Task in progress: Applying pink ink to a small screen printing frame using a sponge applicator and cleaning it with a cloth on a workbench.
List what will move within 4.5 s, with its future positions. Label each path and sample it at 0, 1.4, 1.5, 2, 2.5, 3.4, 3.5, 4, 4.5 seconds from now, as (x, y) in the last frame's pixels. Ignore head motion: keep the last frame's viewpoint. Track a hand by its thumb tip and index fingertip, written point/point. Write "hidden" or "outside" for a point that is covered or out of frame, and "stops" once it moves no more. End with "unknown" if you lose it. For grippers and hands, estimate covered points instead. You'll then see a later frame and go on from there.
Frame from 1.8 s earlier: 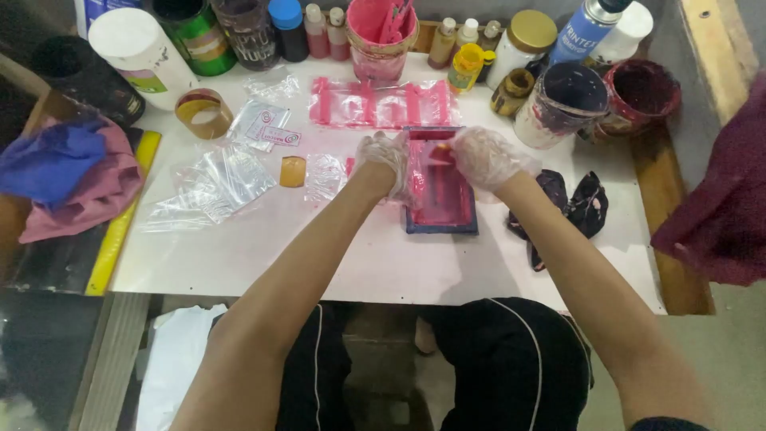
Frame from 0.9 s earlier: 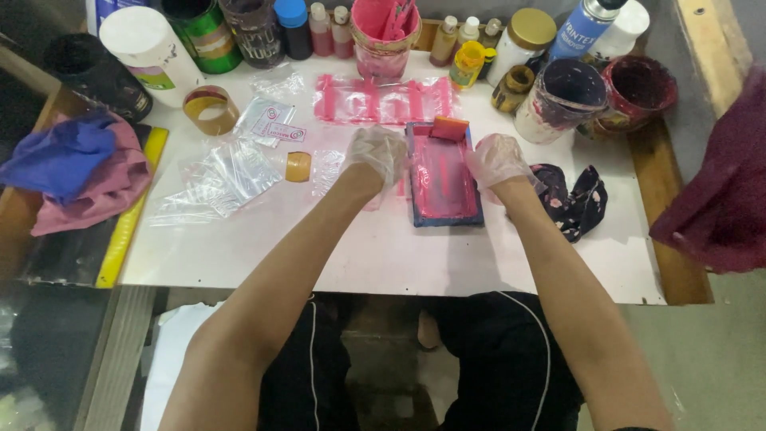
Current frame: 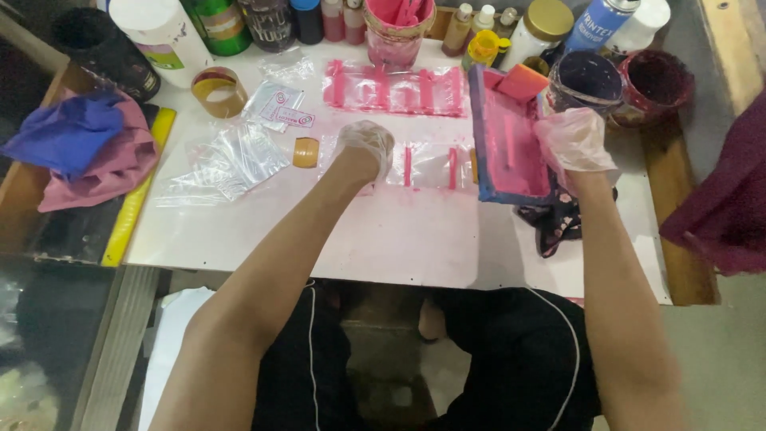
small blue screen printing frame: (512, 138) (416, 246) stops
plastic sheet with pink stripes: (405, 165) (390, 164) (393, 165) (395, 166) (399, 127) (404, 88) (403, 88) (397, 87) (396, 87)
left hand: (387, 162)/(381, 157) (336, 146)/(334, 144) (342, 139)/(338, 143) (341, 131)/(338, 137) (338, 111)/(340, 105) (339, 61)/(335, 64) (335, 58)/(335, 60) (378, 83)/(366, 59) (372, 80)/(360, 53)
right hand: (512, 172)/(518, 164) (432, 174)/(428, 174) (457, 145)/(452, 142) (465, 156)/(461, 156) (469, 123)/(469, 110) (472, 70)/(467, 71) (469, 71)/(466, 73) (426, 82)/(429, 66) (422, 78)/(436, 78)

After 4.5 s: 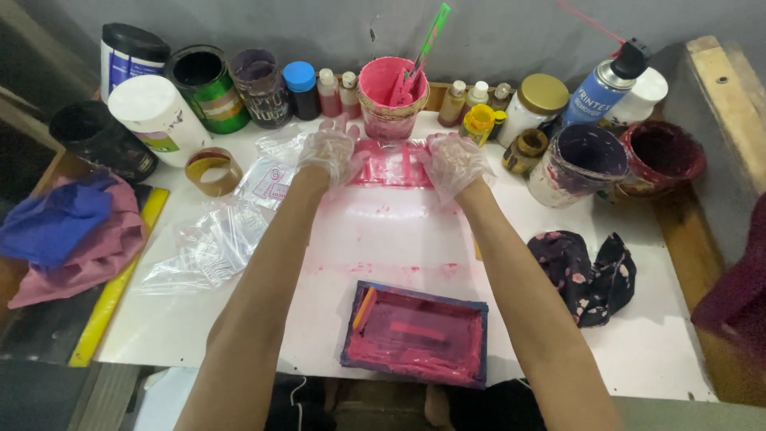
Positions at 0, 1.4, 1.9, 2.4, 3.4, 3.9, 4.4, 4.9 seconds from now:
plastic sheet with pink stripes: (391, 162) (381, 192) stops
black floral cloth: (586, 277) (600, 288) (472, 224) (452, 230) (437, 266) (421, 209) (441, 225) (448, 203)
left hand: (366, 155)/(355, 129) (422, 230)/(421, 223) (471, 236)/(454, 172) (462, 177)/(453, 186) (459, 216)/(481, 202) (433, 183)/(413, 183) (440, 227)/(449, 161) (468, 205)/(471, 186)
right hand: (418, 153)/(433, 152) (564, 297)/(556, 265) (476, 198)/(475, 191) (447, 205)/(440, 212) (446, 188)/(437, 195) (431, 197)/(422, 195) (440, 183)/(426, 208) (419, 180)/(422, 186)

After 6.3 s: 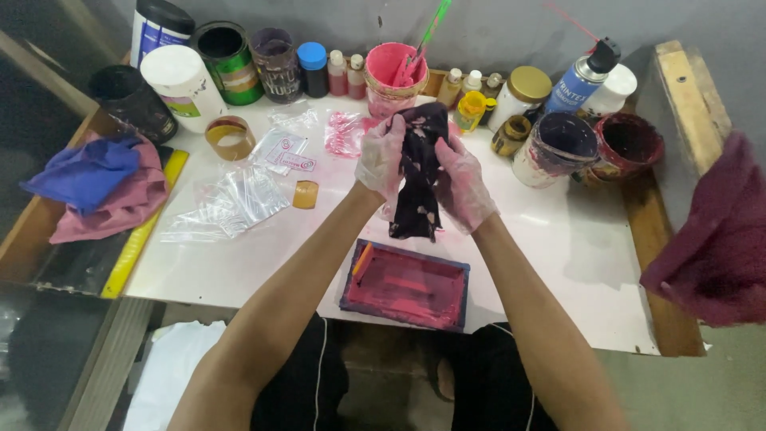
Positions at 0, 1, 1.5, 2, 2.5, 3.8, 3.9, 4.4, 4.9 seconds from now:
small blue screen printing frame: (406, 285) (406, 285) (406, 285) (406, 285) (406, 285) (406, 285) (406, 285) (438, 311) (432, 291)
black floral cloth: (419, 170) (457, 217) (417, 200) (445, 191) (432, 208) (425, 222) (436, 222) (446, 211) (437, 211)
left hand: (416, 110)/(417, 112) (361, 114)/(335, 117) (361, 114)/(352, 118) (341, 103)/(348, 109) (334, 110)/(360, 121) (386, 201)/(389, 195) (363, 242)/(372, 230) (402, 253)/(410, 252) (386, 249)/(382, 237)
right hand: (428, 138)/(432, 127) (469, 214)/(470, 206) (357, 213)/(352, 192) (405, 200)/(413, 179) (412, 202)/(426, 217) (426, 221)/(420, 223) (454, 236)/(424, 215) (429, 195)/(435, 209) (412, 267)/(416, 218)

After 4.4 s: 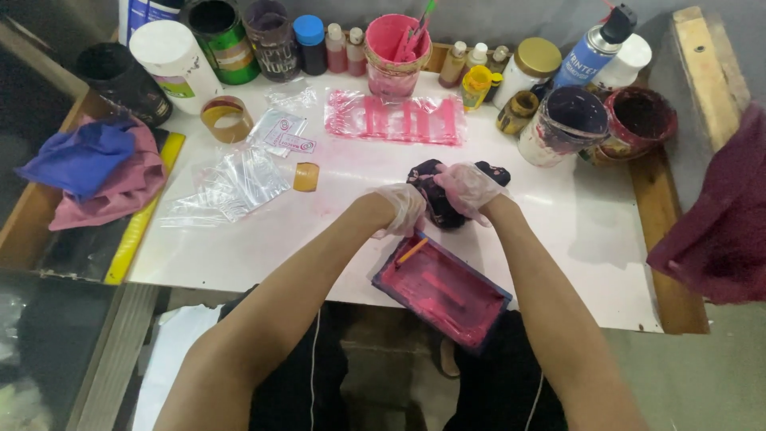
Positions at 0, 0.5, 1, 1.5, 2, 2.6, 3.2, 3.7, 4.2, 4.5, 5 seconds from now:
small blue screen printing frame: (442, 291) (436, 271) (434, 270) stops
orange ink applicator: (410, 251) (410, 251) (388, 247) stops
black floral cloth: (449, 192) (441, 191) (449, 191) (449, 197) (427, 172) (431, 177) (426, 201) (482, 208) (429, 190) (429, 172) (427, 127)
left hand: (406, 235)/(413, 233) (389, 231)/(384, 219) (387, 228)/(381, 221) (378, 226)/(385, 220) (441, 157)/(432, 102) (444, 125)/(445, 99) (396, 104)/(409, 106) (414, 205)/(412, 207) (428, 216)/(420, 213) (423, 175)/(404, 175) (445, 128)/(433, 121)
right hand: (432, 175)/(438, 189) (416, 248)/(419, 199) (381, 228)/(412, 198) (447, 194)/(427, 181) (425, 128)/(421, 132) (438, 116)/(433, 129) (443, 207)/(432, 206) (495, 208)/(484, 213) (427, 197)/(420, 199) (448, 156)/(429, 149) (432, 123)/(419, 129)

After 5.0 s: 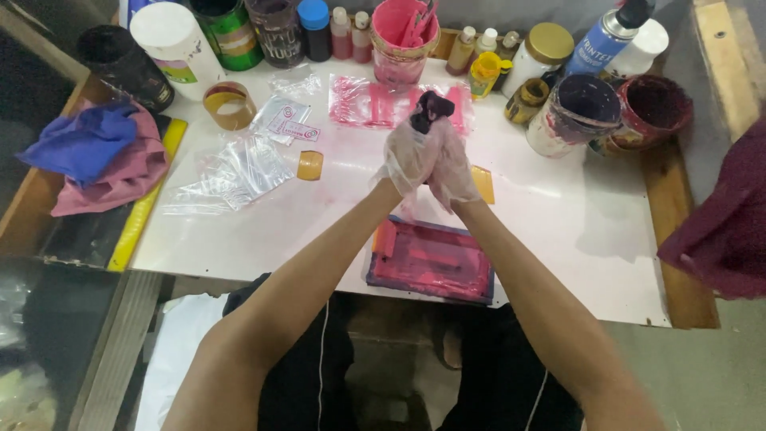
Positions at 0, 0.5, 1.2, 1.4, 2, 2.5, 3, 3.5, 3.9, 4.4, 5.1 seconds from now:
black floral cloth: (430, 120) (406, 115) (456, 136) (459, 135) (449, 141) (494, 190) (540, 210) (548, 215) stops
left hand: (448, 121)/(436, 113) (396, 98)/(405, 92) (461, 106)/(459, 92) (475, 123)/(474, 84) (432, 100)/(438, 111) (420, 128)/(413, 138) (460, 159)/(448, 172) (583, 116)/(576, 104) (633, 121)/(607, 58) (624, 112)/(607, 129) (402, 93)/(406, 106)
right hand: (435, 115)/(421, 121) (416, 122)/(419, 94) (463, 97)/(447, 126) (493, 98)/(466, 126) (457, 103)/(450, 113) (506, 174)/(505, 156) (566, 195)/(567, 182) (545, 174)/(570, 173) (575, 179)/(576, 178) (692, 137)/(667, 144) (414, 80)/(397, 118)

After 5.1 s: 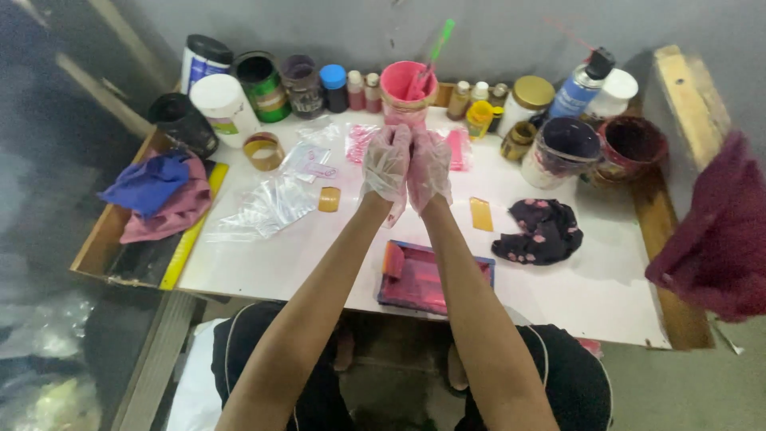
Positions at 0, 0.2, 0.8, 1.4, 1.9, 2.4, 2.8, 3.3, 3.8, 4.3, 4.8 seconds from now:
clear plastic sheet: hidden hidden (260, 190) (252, 205) (265, 181) (314, 157) (398, 173) (426, 184) (412, 196) stops
left hand: (407, 125)/(411, 135) (317, 133)/(322, 138) (244, 172)/(249, 169) (206, 186)/(218, 183) (249, 167)/(232, 148) (312, 150)/(313, 145) (381, 154)/(381, 154) (396, 187)/(401, 176) (367, 192)/(372, 187) (359, 186)/(363, 184) (359, 186)/(364, 180)
right hand: (416, 115)/(404, 144) (314, 120)/(310, 150) (252, 176)/(248, 168) (255, 181)/(260, 183) (254, 151)/(258, 167) (319, 151)/(324, 147) (417, 157)/(413, 152) (464, 153)/(458, 161) (470, 175)/(466, 181) (465, 197)/(462, 198) (472, 208)/(464, 204)

